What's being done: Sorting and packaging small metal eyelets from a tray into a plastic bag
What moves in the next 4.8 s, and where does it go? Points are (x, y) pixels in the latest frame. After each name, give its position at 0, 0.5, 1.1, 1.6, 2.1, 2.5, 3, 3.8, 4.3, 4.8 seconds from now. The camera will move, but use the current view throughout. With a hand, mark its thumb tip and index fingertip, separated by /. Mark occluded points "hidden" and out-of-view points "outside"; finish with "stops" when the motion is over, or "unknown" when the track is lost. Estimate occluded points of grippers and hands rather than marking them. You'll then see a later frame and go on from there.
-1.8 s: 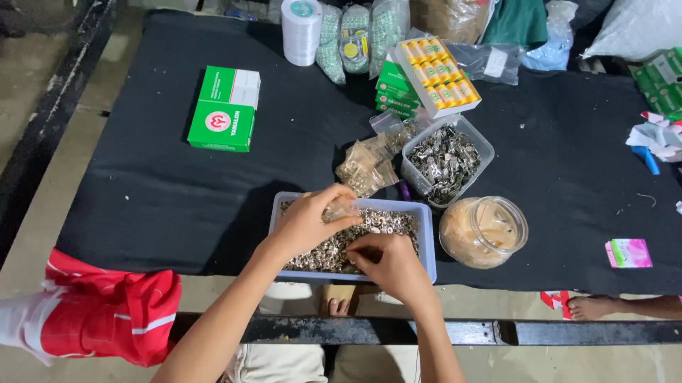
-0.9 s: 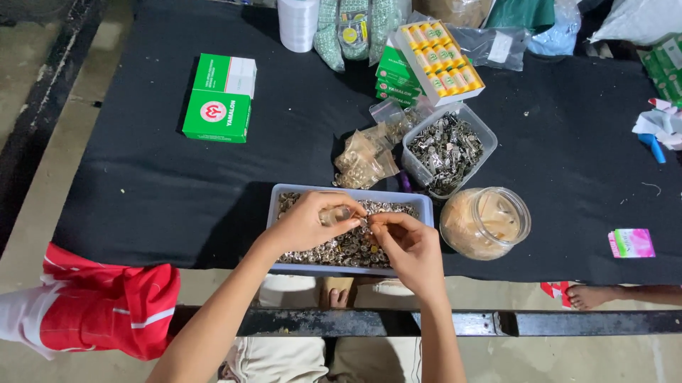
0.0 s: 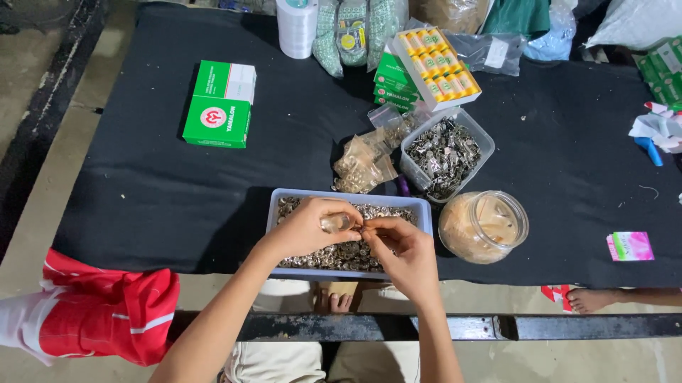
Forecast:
small clear zip bag of eyelets: (336, 222) (336, 230) (338, 235) (338, 233) (331, 217) (332, 219) (333, 220) (343, 221) (320, 196) (316, 184)
left hand: (358, 239)/(362, 225) (359, 237)/(364, 227) (360, 239)/(364, 229) (357, 236)/(362, 224) (343, 216)/(350, 211) (351, 220)/(359, 215) (355, 228)/(359, 219) (360, 244)/(358, 222) (336, 192)/(334, 185) (329, 182)/(330, 163)
right hand: (366, 237)/(367, 224) (365, 237)/(371, 224) (364, 239)/(374, 224) (368, 234)/(372, 225) (347, 251)/(348, 242) (359, 231)/(360, 226) (365, 232)/(363, 224) (357, 229)/(356, 230) (360, 236)/(372, 225) (299, 263)/(356, 222)

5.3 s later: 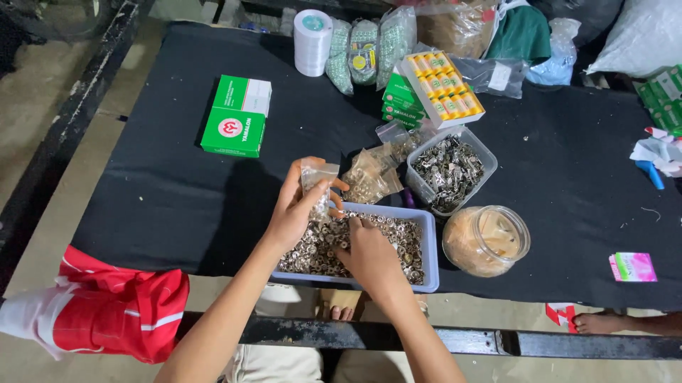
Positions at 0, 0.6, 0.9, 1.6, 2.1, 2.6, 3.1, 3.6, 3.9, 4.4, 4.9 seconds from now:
small clear zip bag of eyelets: (319, 189) (345, 212) (345, 214) (343, 211) (343, 213) (343, 211) (343, 209) (342, 233) stops
handful of silver metal eyelets: hidden (374, 222) (372, 223) (370, 225) (370, 228) (371, 228) (371, 225) (385, 236) (382, 235) (388, 250) hidden
left hand: (325, 181)/(325, 163) (359, 225)/(362, 203) (359, 229)/(361, 202) (365, 231)/(353, 206) (355, 226)/(355, 209) (361, 223)/(359, 203) (362, 222)/(361, 208) (350, 259)/(362, 225) (349, 252)/(359, 225) (352, 254)/(364, 235) (354, 247)/(365, 238)
right hand: (339, 254)/(354, 227) (367, 228)/(390, 213) (379, 227)/(373, 214) (370, 241)/(366, 222) (370, 238)/(358, 225) (367, 237)/(366, 224) (368, 238)/(363, 222) (377, 239)/(367, 232) (389, 239)/(374, 230) (378, 249)/(366, 241) (369, 251)/(364, 248)

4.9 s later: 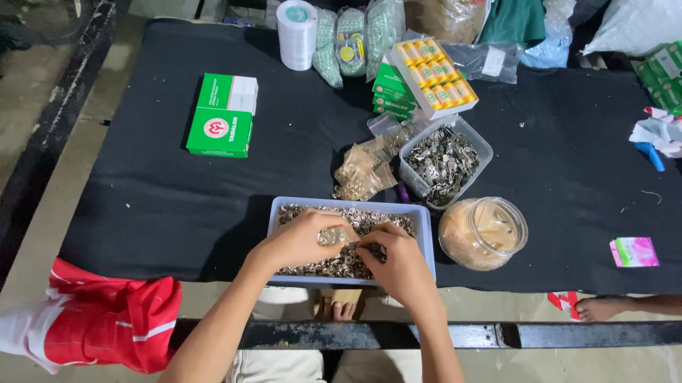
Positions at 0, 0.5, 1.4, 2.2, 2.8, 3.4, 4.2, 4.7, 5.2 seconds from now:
small clear zip bag of eyelets: (335, 236) (333, 224) (338, 229) (324, 201) (330, 203) (336, 223) (331, 210) (337, 217) (331, 212)
left hand: (346, 247)/(357, 237) (340, 232)/(351, 222) (351, 235)/(358, 222) (323, 195)/(337, 181) (334, 202)/(344, 185) (350, 226)/(365, 209) (344, 219)/(343, 209) (349, 221)/(358, 224) (343, 218)/(354, 214)
right hand: (362, 250)/(357, 247) (354, 252)/(349, 239) (369, 235)/(370, 227) (341, 249)/(335, 244) (341, 247)/(337, 238) (365, 228)/(369, 221) (347, 247)/(359, 222) (354, 247)/(356, 228) (381, 253)/(362, 222)

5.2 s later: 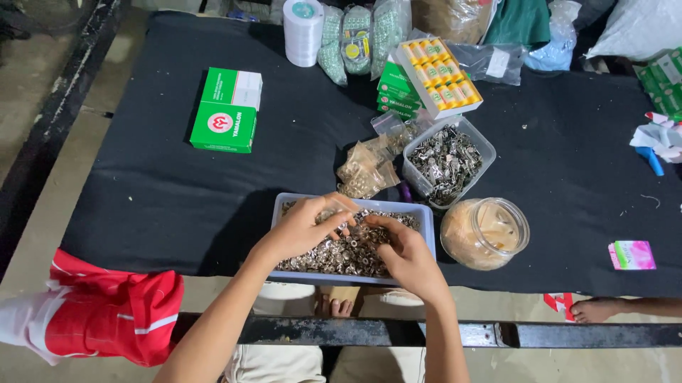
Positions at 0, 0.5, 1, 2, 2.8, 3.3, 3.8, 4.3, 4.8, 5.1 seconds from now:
small clear zip bag of eyelets: (335, 210) (332, 212) (339, 228) (329, 212) (333, 209) (337, 216) (336, 217) (335, 210) (333, 215) (341, 208)
left hand: (346, 216)/(357, 212) (354, 220)/(356, 200) (358, 250)/(359, 223) (345, 221)/(348, 203) (350, 215)/(355, 192) (351, 221)/(358, 210) (349, 218)/(358, 214) (348, 216)/(350, 217) (354, 222)/(348, 205) (343, 215)/(356, 193)
right hand: (384, 251)/(365, 220) (375, 240)/(367, 226) (381, 237)/(369, 218) (370, 238)/(365, 223) (338, 247)/(359, 218) (370, 227)/(372, 212) (379, 235)/(366, 211) (377, 227)/(368, 207) (387, 227)/(370, 208) (379, 222)/(369, 206)

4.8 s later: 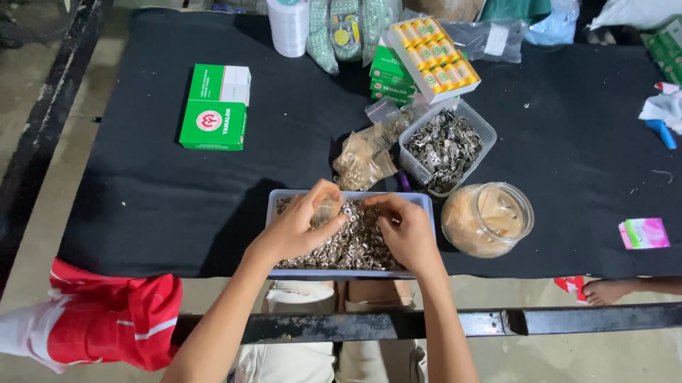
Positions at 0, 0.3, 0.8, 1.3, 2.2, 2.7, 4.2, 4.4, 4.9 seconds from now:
small clear zip bag of eyelets: (325, 211) (333, 202) (351, 197) (343, 204) (332, 199) (339, 197) (348, 198) (348, 200) (347, 205)
handful of silver metal eyelets: hidden hidden hidden hidden hidden hidden (372, 236) (374, 225) (384, 203)
left hand: (347, 216)/(341, 199) (335, 209)/(348, 186) (375, 211)/(373, 192) (366, 230)/(366, 201) (346, 215)/(341, 193) (355, 210)/(353, 186) (364, 217)/(365, 177) (361, 216)/(368, 180) (362, 223)/(367, 197)
right hand: (383, 219)/(364, 201) (374, 215)/(363, 198) (360, 222)/(360, 211) (361, 223)/(356, 215) (381, 204)/(363, 191) (372, 206)/(360, 193) (364, 245)/(358, 233) (365, 235)/(359, 222) (379, 203)/(366, 198)

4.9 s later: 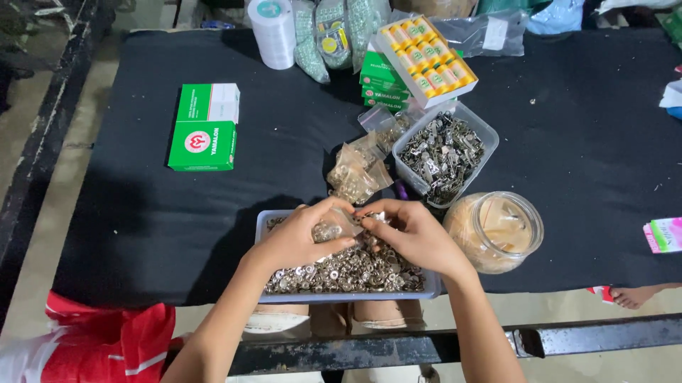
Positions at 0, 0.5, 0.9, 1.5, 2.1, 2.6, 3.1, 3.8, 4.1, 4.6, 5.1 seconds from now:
handful of silver metal eyelets: (375, 221) (366, 226) (364, 226) (366, 230) (361, 234) (360, 235) (368, 230) (367, 230) (367, 233) (379, 234) hidden
left hand: (351, 245)/(356, 216) (347, 232)/(351, 212) (346, 234)/(347, 214) (349, 237)/(348, 213) (346, 237)/(347, 213) (347, 241)/(348, 217) (345, 235)/(349, 210) (346, 236)/(346, 210) (347, 239)/(347, 214) (345, 240)/(351, 225) (348, 237)/(350, 230)
right hand: (369, 222)/(355, 217) (381, 233)/(350, 215) (371, 234)/(348, 215) (377, 230)/(349, 213) (356, 242)/(342, 230) (358, 240)/(345, 231) (354, 243)/(351, 230) (349, 244)/(346, 228) (351, 239)/(341, 228) (356, 237)/(342, 232) (358, 233)/(349, 227)

